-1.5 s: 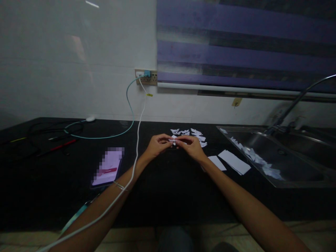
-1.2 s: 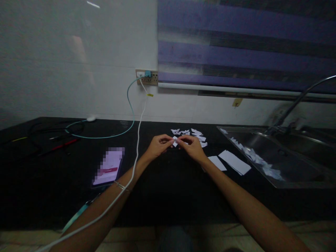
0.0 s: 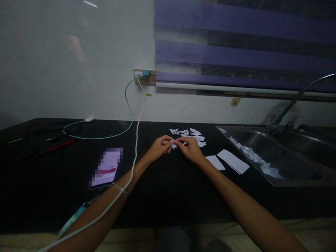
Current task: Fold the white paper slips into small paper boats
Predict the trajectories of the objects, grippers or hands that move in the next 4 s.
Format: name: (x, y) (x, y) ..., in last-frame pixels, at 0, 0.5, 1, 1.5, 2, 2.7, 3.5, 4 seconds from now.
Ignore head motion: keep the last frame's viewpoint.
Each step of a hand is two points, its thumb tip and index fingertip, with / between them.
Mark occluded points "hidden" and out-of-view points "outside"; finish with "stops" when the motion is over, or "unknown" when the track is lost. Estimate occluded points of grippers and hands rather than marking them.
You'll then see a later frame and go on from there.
left hand: (174, 140)/(172, 143) (174, 139)/(171, 141) (173, 139)/(173, 138) (174, 140)/(175, 139) (171, 136)/(172, 142) (171, 142)/(170, 149) (171, 141)/(172, 154) (174, 151)/(174, 151)
right hand: (175, 141)/(173, 144) (175, 142)/(172, 138) (175, 140)/(176, 138) (175, 141)/(175, 138) (176, 141)/(174, 139) (173, 143)/(173, 145) (171, 146)/(170, 144) (174, 148)/(172, 147)

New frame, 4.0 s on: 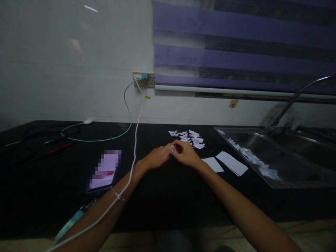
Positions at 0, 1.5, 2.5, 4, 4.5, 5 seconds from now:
small white paper boat: (172, 148) (172, 145) (169, 156) (171, 143) (168, 143) (167, 144)
left hand: (173, 153)/(173, 154) (174, 144)/(169, 161) (175, 159)/(166, 169) (168, 138)/(166, 144) (163, 135)/(163, 141) (164, 135)/(163, 142)
right hand: (172, 150)/(170, 149) (175, 148)/(173, 150) (171, 154)/(174, 159) (173, 141)/(173, 147) (169, 146)/(169, 143) (167, 149)/(168, 148)

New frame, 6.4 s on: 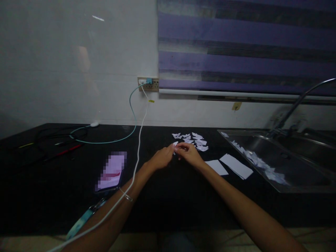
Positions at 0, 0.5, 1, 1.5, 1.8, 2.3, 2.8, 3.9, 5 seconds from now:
left hand: (172, 155)/(176, 150) (173, 152)/(177, 151) (177, 148)/(175, 154) (177, 147)/(180, 149) (176, 143)/(179, 149) (177, 145)/(179, 151) (177, 144)/(178, 151) (174, 153)/(177, 150) (177, 151)/(174, 154)
right hand: (174, 150)/(175, 150) (175, 149)/(175, 149) (174, 150)/(174, 152) (175, 148)/(177, 152) (176, 147)/(175, 148) (175, 150)/(176, 151) (178, 145)/(178, 146) (175, 150)/(176, 150) (177, 139)/(177, 142)

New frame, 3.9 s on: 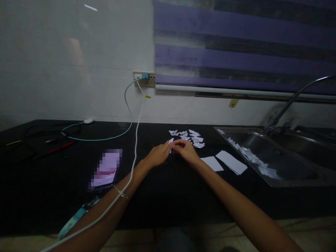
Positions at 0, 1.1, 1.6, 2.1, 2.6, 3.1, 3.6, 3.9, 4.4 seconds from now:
white paper slip: (213, 164) (213, 164) (214, 165) (225, 203) (173, 147) (175, 147) (170, 145) stops
left hand: (171, 149)/(174, 147) (173, 148)/(171, 151) (173, 149)/(171, 152) (173, 149)/(171, 154) (166, 136)/(171, 148) (174, 147)/(175, 152) (173, 146)/(172, 152) (175, 148)/(173, 154) (174, 146)/(169, 157)
right hand: (171, 146)/(172, 147) (174, 135)/(173, 139) (207, 195)/(201, 169) (232, 209)/(223, 200) (172, 140)/(170, 137) (178, 142)/(178, 133) (173, 144)/(174, 148) (173, 144)/(174, 145) (175, 142)/(177, 149)

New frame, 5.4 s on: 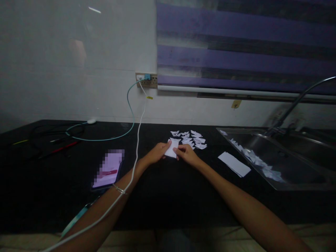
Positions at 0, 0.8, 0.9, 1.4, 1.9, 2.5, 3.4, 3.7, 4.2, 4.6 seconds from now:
left hand: (172, 142)/(169, 156) (171, 139)/(170, 148) (171, 140)/(171, 146) (173, 146)/(173, 143) (173, 144)/(175, 143) (171, 139)/(175, 143) (177, 146)/(177, 156) (178, 146)/(175, 159) (178, 146)/(172, 160) (176, 149)/(172, 157)
right hand: (173, 148)/(176, 157) (172, 149)/(177, 158) (173, 148)/(176, 157) (178, 145)/(178, 153) (179, 146)/(177, 144) (181, 147)/(178, 146) (177, 146)/(178, 152) (177, 147)/(177, 151) (177, 147)/(177, 149) (174, 157)/(173, 142)

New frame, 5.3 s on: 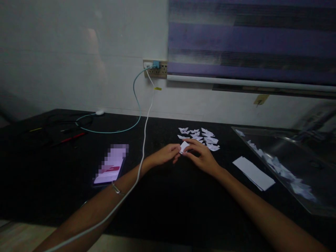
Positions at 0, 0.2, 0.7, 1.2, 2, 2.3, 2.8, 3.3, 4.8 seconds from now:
white paper slip: (184, 148) (183, 149) (184, 153) (184, 152) (185, 153) (187, 151) (185, 145) (185, 150) (185, 155)
right hand: (185, 153)/(182, 152) (186, 154)/(182, 153) (187, 149)/(184, 151) (186, 148)/(185, 149) (183, 154)/(184, 150) (185, 149)/(187, 148) (186, 150)/(185, 142) (188, 148)/(185, 147) (187, 147)/(184, 149)

